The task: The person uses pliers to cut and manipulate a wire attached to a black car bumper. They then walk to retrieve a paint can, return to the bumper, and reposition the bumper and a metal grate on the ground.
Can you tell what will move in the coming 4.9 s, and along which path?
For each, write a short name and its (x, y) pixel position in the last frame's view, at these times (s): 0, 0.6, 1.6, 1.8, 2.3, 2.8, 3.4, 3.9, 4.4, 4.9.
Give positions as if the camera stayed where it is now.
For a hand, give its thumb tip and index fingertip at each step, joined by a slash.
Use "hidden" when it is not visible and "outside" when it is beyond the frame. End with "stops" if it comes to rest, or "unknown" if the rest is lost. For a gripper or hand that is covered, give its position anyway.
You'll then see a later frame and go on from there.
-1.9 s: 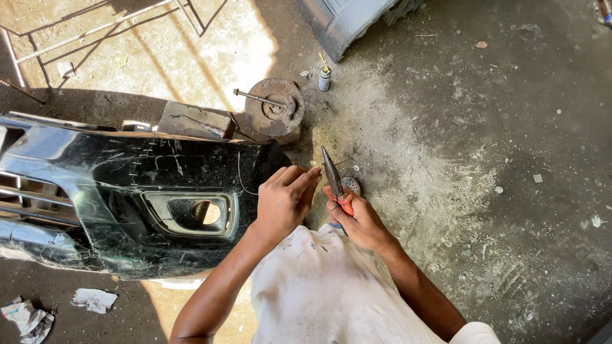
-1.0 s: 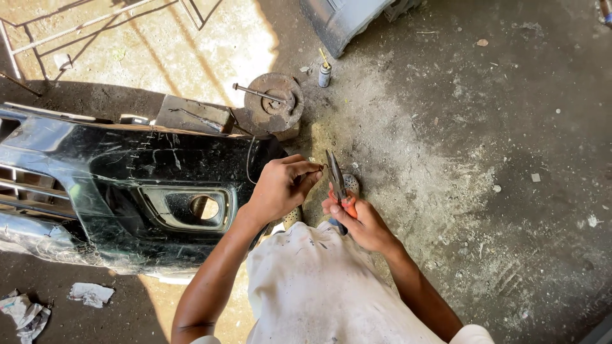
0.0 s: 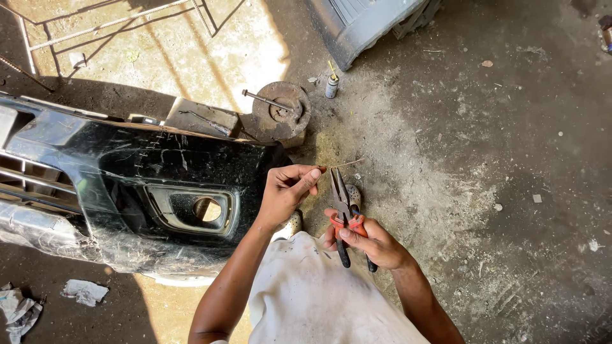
orange-handled needle-nose pliers: (345, 210) (352, 206) (350, 197) (350, 195) (350, 194) (352, 201) (352, 209) (354, 214) (366, 214) (364, 215)
thin bent metal wire: (316, 170) (321, 172) (308, 174) (304, 174) (306, 171) (311, 173) (317, 183) (313, 178) (285, 178) (286, 178)
left hand: (317, 173)/(323, 174) (323, 175)/(329, 178) (322, 173)/(321, 177) (325, 171)/(322, 176) (329, 168)/(320, 168) (326, 167)/(322, 183) (325, 179)/(332, 186) (325, 183)/(326, 174) (329, 196)/(333, 189) (329, 194)/(328, 191)
right hand: (343, 232)/(328, 215) (345, 225)/(337, 212) (344, 210)/(357, 185) (343, 208)/(359, 182) (343, 202)/(354, 181) (340, 211)/(341, 192) (343, 219)/(339, 202) (349, 229)/(341, 214) (363, 233)/(364, 199) (360, 227)/(363, 195)

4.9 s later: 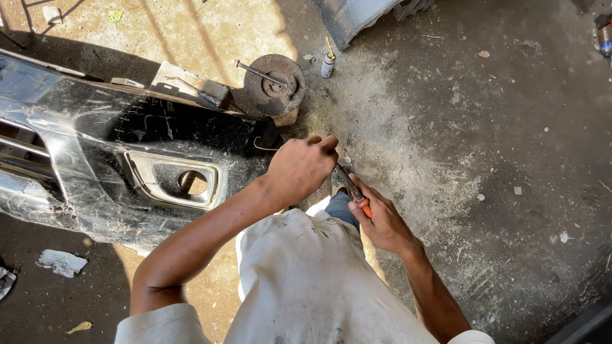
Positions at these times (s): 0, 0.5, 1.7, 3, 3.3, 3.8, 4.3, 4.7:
orange-handled needle-nose pliers: (355, 192) (355, 197) (358, 199) (330, 200) (326, 204) (332, 206) (350, 202) (349, 195)
thin bent metal wire: (277, 149) (284, 132) (306, 150) (297, 130) (295, 133) (296, 129) (313, 140) (297, 145)
left hand: (322, 169)/(320, 165) (323, 165)/(338, 150) (322, 171)/(330, 166) (309, 144)/(315, 145) (304, 145)/(306, 148) (316, 150)/(318, 154) (337, 153)/(339, 152) (335, 151)/(340, 147)
right hand: (350, 204)/(355, 173) (348, 213)/(341, 198) (351, 214)/(351, 187) (331, 217)/(305, 202) (328, 223)/(303, 207) (331, 223)/(322, 222) (346, 220)/(334, 209) (343, 212)/(334, 204)

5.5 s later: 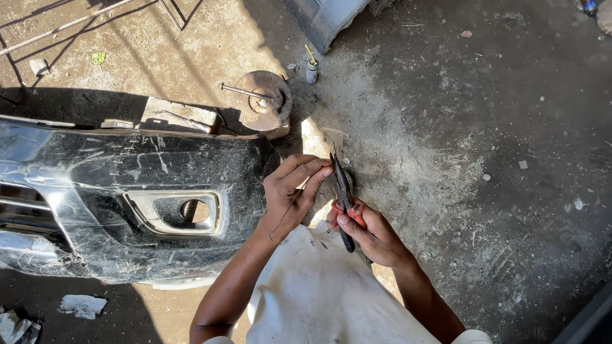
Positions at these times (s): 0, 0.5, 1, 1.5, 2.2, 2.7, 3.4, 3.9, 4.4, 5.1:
orange-handled needle-nose pliers: (345, 199) (339, 199) (338, 198) (331, 199) (333, 199) (333, 203) (333, 199) (333, 200) (332, 200) (335, 204)
thin bent metal wire: (298, 194) (324, 212) (324, 217) (317, 218) (313, 211) (285, 168) (287, 168) (308, 204) (288, 165) (286, 149)
left hand: (326, 170)/(327, 161) (329, 181)/(329, 169) (324, 188)/(327, 174) (321, 189)/(326, 173) (323, 183)/(321, 172) (310, 171)/(310, 171) (311, 169)/(309, 165) (322, 187)/(323, 176) (301, 167)/(305, 166) (307, 165)/(317, 169)
right hand: (341, 217)/(332, 215) (335, 217)/(328, 212) (329, 214)/(327, 211) (326, 213)/(325, 206) (324, 216)/(323, 215) (322, 215)/(318, 200) (331, 217)/(321, 210) (325, 215)/(325, 211) (331, 218)/(320, 208) (331, 222)/(324, 211)

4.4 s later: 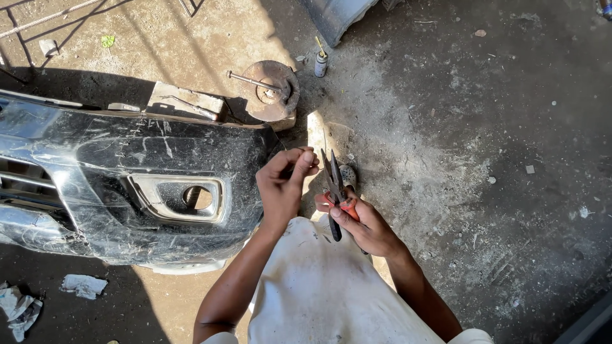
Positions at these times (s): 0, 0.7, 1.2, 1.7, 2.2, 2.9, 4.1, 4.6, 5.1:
orange-handled needle-nose pliers: (337, 191) (340, 195) (346, 193) (345, 194) (348, 194) (346, 197) (341, 191) (334, 177) (335, 178)
thin bent metal wire: (295, 153) (294, 137) (300, 131) (297, 134) (296, 142) (293, 140) (280, 171) (290, 171) (278, 144)
left hand: (308, 155)/(312, 154) (313, 154)/(323, 159) (324, 149)/(332, 154) (322, 151)/(331, 155) (325, 162)/(329, 161) (323, 163)/(328, 158) (321, 160)/(324, 161) (310, 154)/(313, 154) (303, 155)/(308, 151)
right hand: (335, 209)/(324, 199) (335, 212)/(328, 202) (337, 209)/(330, 191) (342, 210)/(331, 187) (339, 210)/(328, 187) (345, 217)/(334, 207) (325, 208)/(330, 210) (325, 189)/(323, 192) (328, 193)/(320, 186)

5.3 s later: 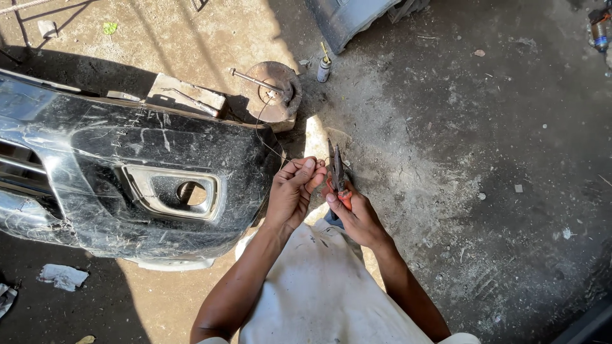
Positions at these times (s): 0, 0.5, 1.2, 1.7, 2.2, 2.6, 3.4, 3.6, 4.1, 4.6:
thin bent metal wire: (281, 156) (282, 167) (273, 168) (267, 169) (264, 172) (265, 176) (280, 141) (284, 135) (281, 145) (293, 170)
left hand: (308, 163)/(315, 160) (316, 169)/(317, 167) (320, 173)/(313, 175) (319, 167)/(309, 171) (314, 165)/(305, 172) (318, 163)/(315, 156) (316, 153)/(312, 150) (316, 147)/(314, 145) (315, 149)/(313, 146) (323, 159)/(323, 152)
right hand: (329, 196)/(325, 191) (332, 195)/(326, 191) (327, 195)/(325, 180) (329, 193)/(328, 179) (333, 189)/(334, 181) (335, 191)/(340, 175) (335, 200)/(338, 186) (334, 200)/(340, 183) (332, 198)/(331, 190) (335, 188)/(335, 174)

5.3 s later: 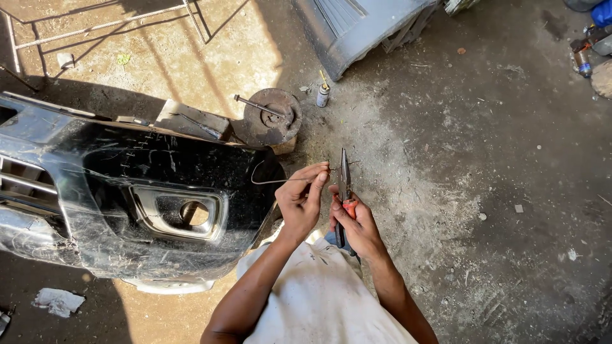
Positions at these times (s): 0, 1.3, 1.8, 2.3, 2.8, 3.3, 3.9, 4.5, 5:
orange-handled needle-nose pliers: (346, 191) (339, 197) (354, 195) (347, 199) (349, 197) (351, 197) (342, 199) (338, 188) (355, 154)
thin bent metal wire: (289, 180) (288, 190) (274, 192) (284, 195) (309, 188) (304, 194) (300, 186) (296, 189) (332, 142)
left hand: (323, 174)/(326, 170) (320, 179)/(320, 171) (294, 188)/(284, 168) (320, 210)/(315, 196) (313, 193)/(318, 181) (317, 198)/(319, 186) (323, 189)/(324, 183) (323, 177)/(323, 174) (343, 141)/(342, 139)
right hand: (333, 205)/(329, 191) (327, 209)/(328, 191) (345, 208)/(344, 191) (340, 214)/(338, 198) (342, 213)/(340, 205) (342, 212)/(344, 203) (337, 207)/(341, 205) (337, 194)/(341, 190) (355, 163)/(356, 155)

